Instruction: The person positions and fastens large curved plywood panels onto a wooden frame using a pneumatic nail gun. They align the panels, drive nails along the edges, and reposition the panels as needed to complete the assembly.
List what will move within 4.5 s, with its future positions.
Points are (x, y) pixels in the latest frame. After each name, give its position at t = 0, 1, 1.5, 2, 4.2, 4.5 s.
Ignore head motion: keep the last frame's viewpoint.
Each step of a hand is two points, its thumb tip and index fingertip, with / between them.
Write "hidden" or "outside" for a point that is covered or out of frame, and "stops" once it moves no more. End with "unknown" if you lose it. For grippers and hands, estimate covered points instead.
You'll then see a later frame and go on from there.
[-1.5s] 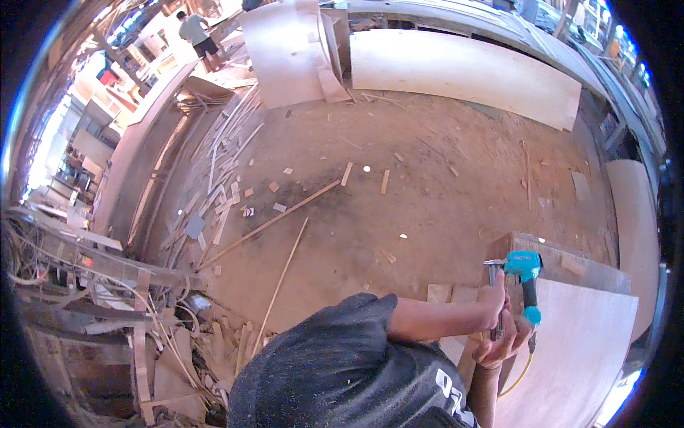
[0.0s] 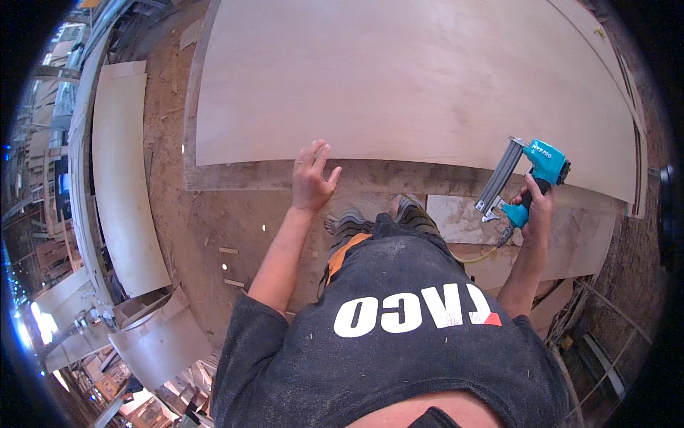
teal pneumatic nail gun: (528, 180) (530, 140) (523, 141) stops
large pale plywood sheet: (411, 75) (411, 75) (411, 75) (411, 75) (559, 73) (562, 83)
left hand: (337, 169)/(329, 149) (360, 178)/(361, 165) (423, 183)/(425, 160) (504, 200)/(513, 185) (587, 195)/(593, 174) (588, 194)/(597, 173)
right hand: (529, 178)/(530, 179) (530, 138)/(531, 143) (512, 210)/(515, 207) (511, 251)/(513, 246) (618, 199)/(617, 191) (625, 201)/(620, 195)

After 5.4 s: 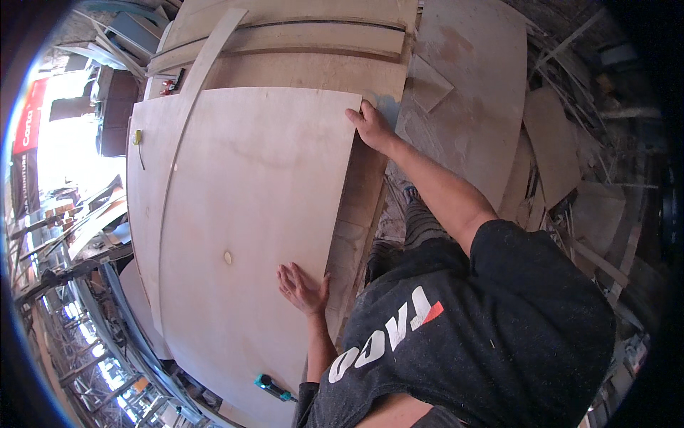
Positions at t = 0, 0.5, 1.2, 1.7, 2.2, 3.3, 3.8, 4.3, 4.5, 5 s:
large pale plywood sheet: (233, 244) (233, 255) (241, 275) (235, 281) (235, 278) (235, 246) (242, 243) (239, 247) (239, 252) (228, 268)
left hand: (328, 274)/(291, 261) (334, 272)/(299, 258) (375, 251)/(370, 253) (367, 256)/(357, 255) (373, 245)/(364, 243) (339, 175)/(345, 169) (333, 171)/(346, 165) (330, 173)/(339, 168) (337, 203)/(334, 184) (337, 210)/(326, 194)
right hand: (346, 111)/(358, 114) (355, 104)/(352, 102) (343, 111)/(348, 103) (332, 146)/(335, 134) (336, 129)/(339, 119) (350, 105)/(351, 106) (343, 98)/(343, 97) (340, 98)/(340, 101) (339, 98)/(340, 102) (322, 100)/(328, 108)

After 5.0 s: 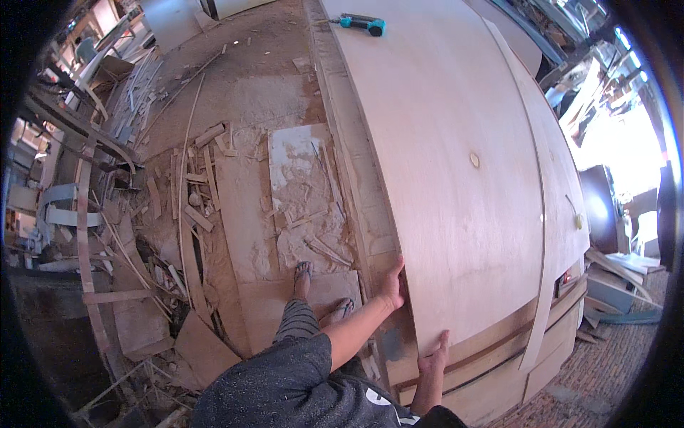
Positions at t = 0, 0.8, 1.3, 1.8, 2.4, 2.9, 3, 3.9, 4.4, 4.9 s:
teal pneumatic nail gun: (362, 24) (362, 24) (362, 24) (362, 24) (362, 24) (362, 24) (362, 24) (362, 24) (364, 23) (328, 19)
large pale plywood sheet: (470, 144) (465, 141) (467, 142) (468, 147) (469, 141) (455, 123) (458, 136) stops
left hand: (402, 255)/(414, 259) (400, 258)/(413, 262) (402, 258)/(412, 263) (400, 258)/(415, 262) (400, 253)/(405, 264) (307, 251)/(307, 254) (277, 243)/(277, 248) (215, 150)/(214, 154) (252, 38)/(253, 39) (313, 8)/(323, 3)
right hand: (445, 332)/(437, 325) (456, 331)/(448, 324) (450, 331)/(442, 326) (450, 332)/(441, 328) (450, 328)/(440, 321) (431, 297)/(425, 294) (420, 271)/(416, 270) (386, 89)/(391, 94) (367, 38)/(368, 48) (331, 44)/(332, 47)

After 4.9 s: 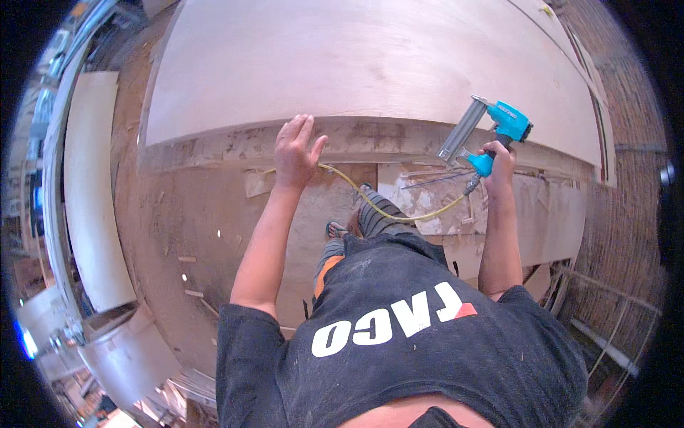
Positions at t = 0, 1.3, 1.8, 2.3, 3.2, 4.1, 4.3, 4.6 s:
teal pneumatic nail gun: (492, 134) (440, 65) (429, 60) stops
large pale plywood sheet: (374, 53) (374, 53) (374, 53) (374, 53) (374, 53) (531, 71) (527, 71) (516, 65)
left hand: (325, 140)/(313, 119) (318, 143)/(316, 130) (336, 165)/(335, 164) (437, 188)/(436, 187) (575, 188)/(572, 186) (568, 157)/(564, 164) (566, 153)/(560, 159) (564, 153)/(556, 159)
right hand: (489, 141)/(493, 143) (435, 69)/(438, 76) (450, 194)/(454, 192) (442, 285)/(441, 286) (572, 228)/(572, 227) (581, 159)/(576, 156) stops

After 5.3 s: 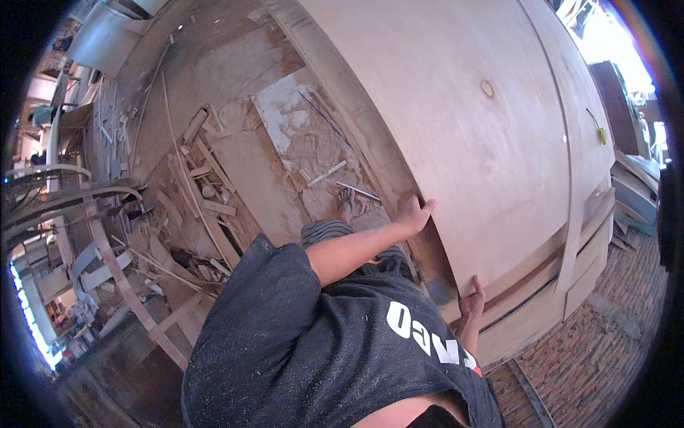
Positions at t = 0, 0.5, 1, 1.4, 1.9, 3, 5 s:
large pale plywood sheet: (481, 91) (466, 73) (477, 72) (485, 71) (474, 66) (470, 61) (452, 77)
left hand: (436, 201)/(420, 203) (426, 192)/(409, 196) (401, 186)/(410, 191) (412, 179)/(416, 183) (390, 166)/(404, 164) (410, 164)/(418, 163) (199, 130)/(199, 132)
right hand: (474, 277)/(470, 270) (471, 269)/(465, 260) (465, 268)/(464, 256) (462, 266)/(459, 255) (471, 267)/(465, 258) (486, 267)/(476, 256) (402, 108)/(415, 119)

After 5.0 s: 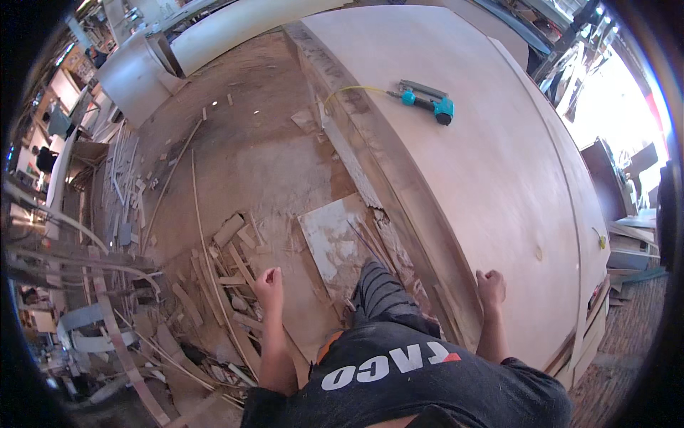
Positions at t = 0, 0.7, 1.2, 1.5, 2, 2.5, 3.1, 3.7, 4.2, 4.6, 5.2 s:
large pale plywood sheet: (497, 171) (497, 171) (497, 171) (497, 171) (497, 171) (497, 171) (497, 171) (512, 211) (513, 213) stops
left hand: (279, 269)/(277, 270) (266, 153)/(265, 157) (293, 103)/(292, 105) (316, 99)/(313, 103) (371, 169)/(368, 173) (403, 191)/(400, 195) (443, 263)/(435, 271) (453, 261)/(441, 265) (459, 265)/(434, 261) (429, 232)/(428, 233) (440, 229)/(441, 227)
right hand: (480, 272)/(487, 280) (360, 91)/(367, 84) (361, 91)/(367, 82) (391, 158)/(402, 164) (440, 312)/(443, 318) (320, 352)/(321, 356) (487, 405)/(486, 400) (502, 396)/(498, 391) (505, 397)/(503, 390) (500, 405)/(505, 393) (508, 382)/(511, 375)

